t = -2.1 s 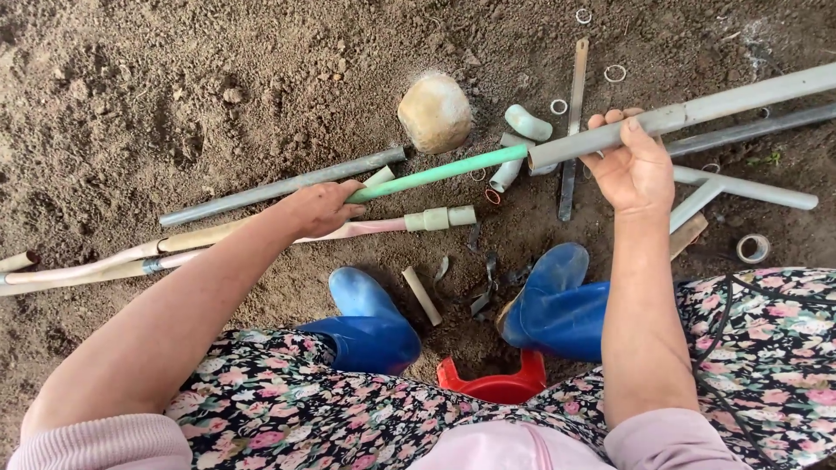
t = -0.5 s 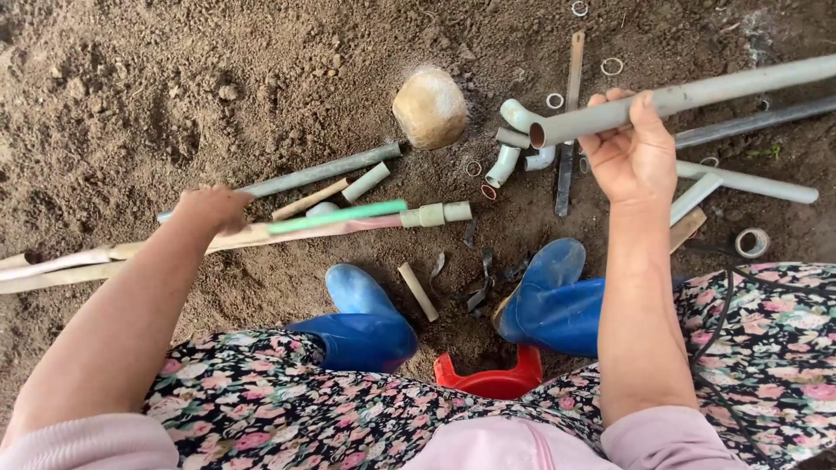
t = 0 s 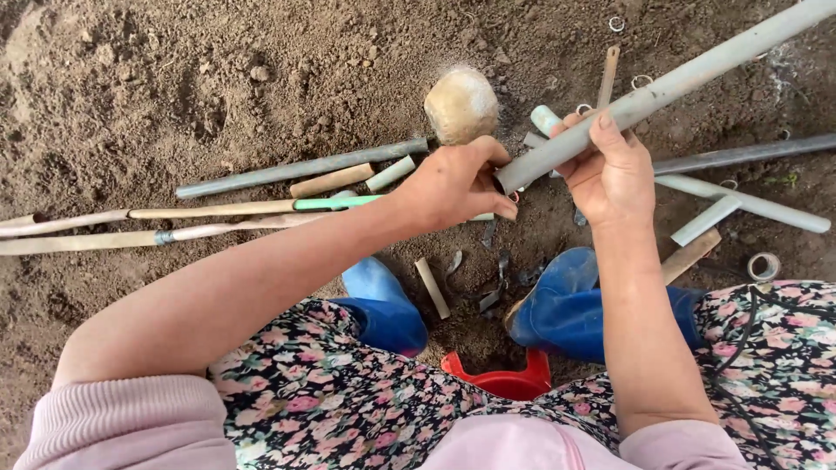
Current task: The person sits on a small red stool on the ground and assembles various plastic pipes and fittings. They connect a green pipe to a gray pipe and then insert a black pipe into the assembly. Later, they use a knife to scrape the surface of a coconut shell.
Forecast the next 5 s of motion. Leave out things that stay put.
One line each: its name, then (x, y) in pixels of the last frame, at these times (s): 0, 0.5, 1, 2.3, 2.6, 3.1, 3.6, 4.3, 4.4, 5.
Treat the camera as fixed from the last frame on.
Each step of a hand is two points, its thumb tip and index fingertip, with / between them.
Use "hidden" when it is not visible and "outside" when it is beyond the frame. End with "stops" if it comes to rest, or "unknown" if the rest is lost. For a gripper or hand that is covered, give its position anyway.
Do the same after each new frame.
long gray PVC pipe with ribbed joint and elbow: (699, 72) (673, 83) (331, 81) (287, 148) (289, 150) (302, 138) stops
hacksaw blade with black taped handle: (604, 99) (604, 99) (604, 99) (597, 118) (615, 95) (511, 108) (491, 100) (489, 97) (489, 96) (485, 78)
left hand: (515, 216)/(504, 160) (493, 207)/(497, 185) (446, 160)/(503, 145) (369, 154)/(375, 121) (373, 151)/(369, 123) (477, 105)/(465, 92) (475, 99)/(464, 91) stops
right hand: (602, 116)/(589, 117) (572, 124)/(582, 122) (498, 202)/(501, 176) (584, 199)/(598, 183) (590, 173)/(614, 160) (525, 177)/(523, 166) (512, 187)/(510, 174) (507, 179)/(505, 166) (508, 178)/(506, 166) (501, 157)/(499, 146)

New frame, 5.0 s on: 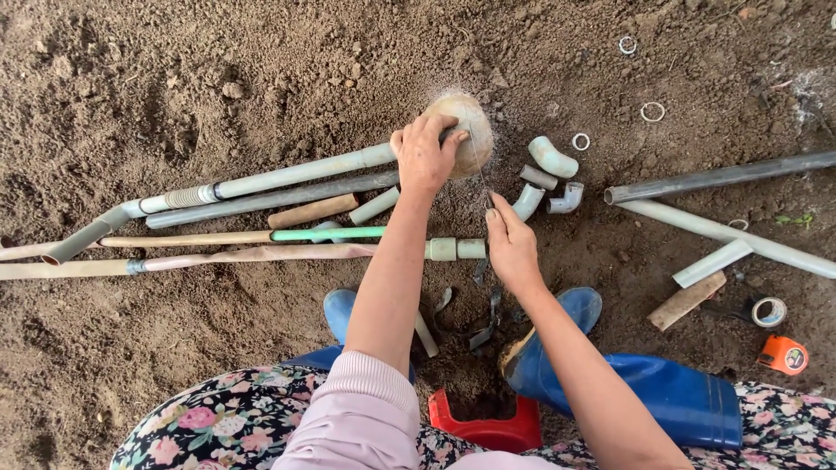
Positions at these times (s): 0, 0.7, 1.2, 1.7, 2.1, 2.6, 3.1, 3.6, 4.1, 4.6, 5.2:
right hand: (495, 209)/(493, 192) (495, 219)/(494, 201) (492, 207)/(491, 189) (490, 205)/(490, 188) (493, 205)/(492, 188) (494, 221)/(494, 203) (497, 221)/(497, 204) (492, 219)/(491, 200) (491, 201)/(491, 186) (492, 195)/(491, 179) (482, 185)/(484, 169)

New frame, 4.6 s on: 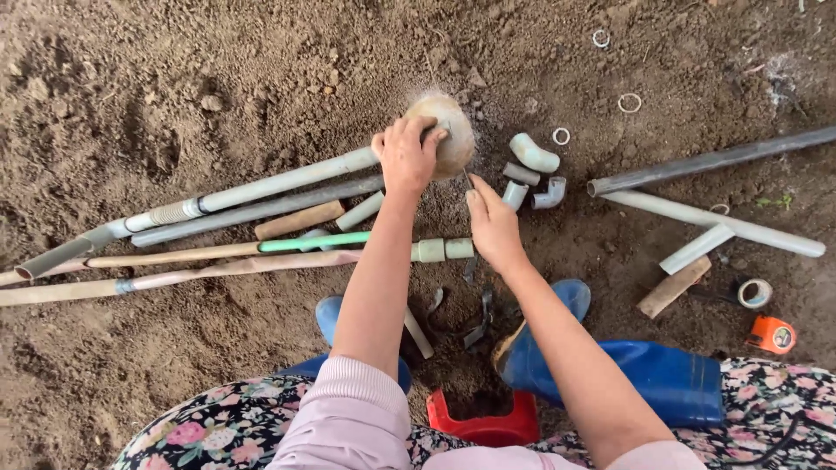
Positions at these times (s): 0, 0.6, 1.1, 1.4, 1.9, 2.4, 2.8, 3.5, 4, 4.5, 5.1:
hacksaw blade with black taped handle: (452, 131) (446, 128) (447, 148) (445, 125) (450, 152) (454, 155) (453, 153) (462, 161) (458, 162) (448, 137) (456, 156)
right hand: (471, 194)/(470, 178) (461, 184)/(462, 168) (470, 208)/(468, 190) (465, 190)/(465, 174) (471, 213)/(471, 196) (474, 211)/(474, 192) (478, 210)/(476, 193) (487, 218)/(484, 202) (481, 217)/(480, 201) (470, 198)/(471, 183) (477, 210)/(474, 198)

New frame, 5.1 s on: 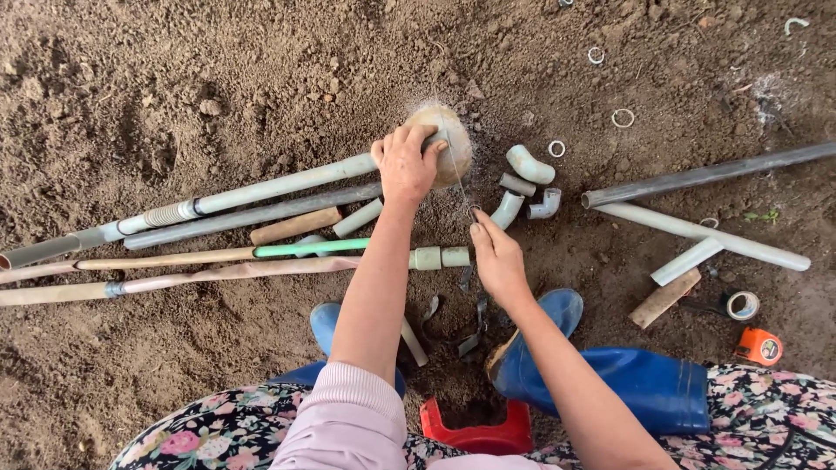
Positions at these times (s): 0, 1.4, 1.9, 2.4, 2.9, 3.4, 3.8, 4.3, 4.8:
hacksaw blade with black taped handle: (456, 167) (448, 136) (449, 157) (454, 167) (451, 156) (452, 138) (453, 141) (448, 136) (448, 155)
right hand: (475, 220)/(472, 208) (465, 198)/(465, 187) (467, 212)/(467, 199) (470, 218)/(469, 206) (471, 209)/(470, 198) (468, 192)/(466, 181) (468, 196)/(468, 186) (463, 190)/(464, 179) (466, 209)/(467, 195)

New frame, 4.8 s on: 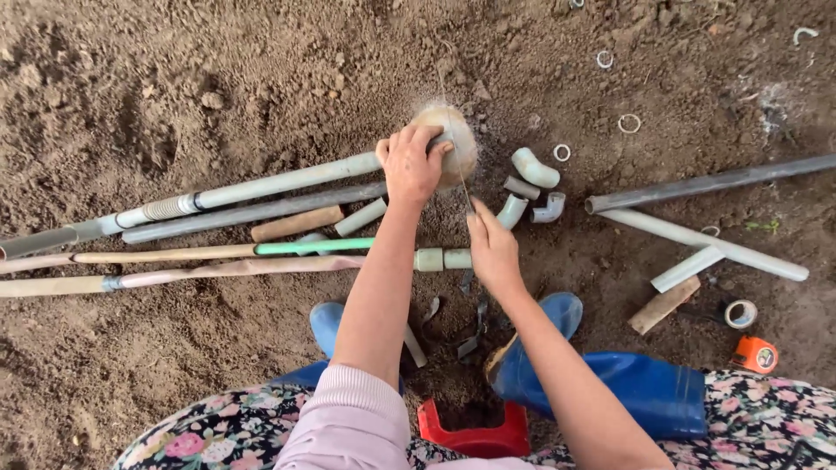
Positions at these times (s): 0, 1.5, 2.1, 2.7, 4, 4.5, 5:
long gray PVC pipe with ribbed joint and elbow: (248, 189) (251, 184) (248, 184) (199, 232) (217, 208) (222, 204) (221, 217)
hacksaw blade with black taped handle: (456, 151) (456, 130) (514, 150) (588, 241) (495, 197) (497, 200) (491, 186)
left hand: (452, 141)/(438, 128) (453, 141)/(438, 126) (445, 147)/(438, 123) (433, 101)/(423, 58) (444, 112)/(438, 81) (443, 105)/(436, 82) (446, 130)/(454, 122)
right hand: (473, 207)/(472, 192) (469, 186)/(471, 174) (536, 254)/(528, 232) (610, 259)/(602, 233) (536, 317)/(540, 263) (534, 313)/(536, 265) (524, 292)/(527, 245)

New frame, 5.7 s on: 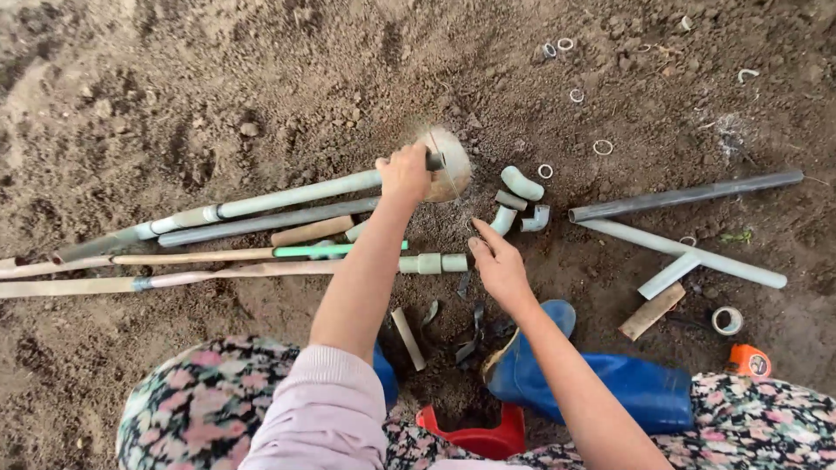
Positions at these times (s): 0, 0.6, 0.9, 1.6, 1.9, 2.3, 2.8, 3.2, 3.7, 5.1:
hacksaw blade with black taped handle: (451, 183) (458, 176) (461, 161) (452, 173) (453, 173) (447, 150) stops
left hand: (423, 170)/(424, 158) (443, 161)/(431, 150) stops
right hand: (476, 237)/(475, 219) (477, 221)/(477, 211) (480, 221)/(476, 210) (472, 227)/(471, 218) (472, 230)/(471, 220) (463, 203)/(461, 194) (464, 204)/(462, 194) (466, 210)/(464, 202) (466, 203)/(465, 194) (457, 200)/(461, 190)

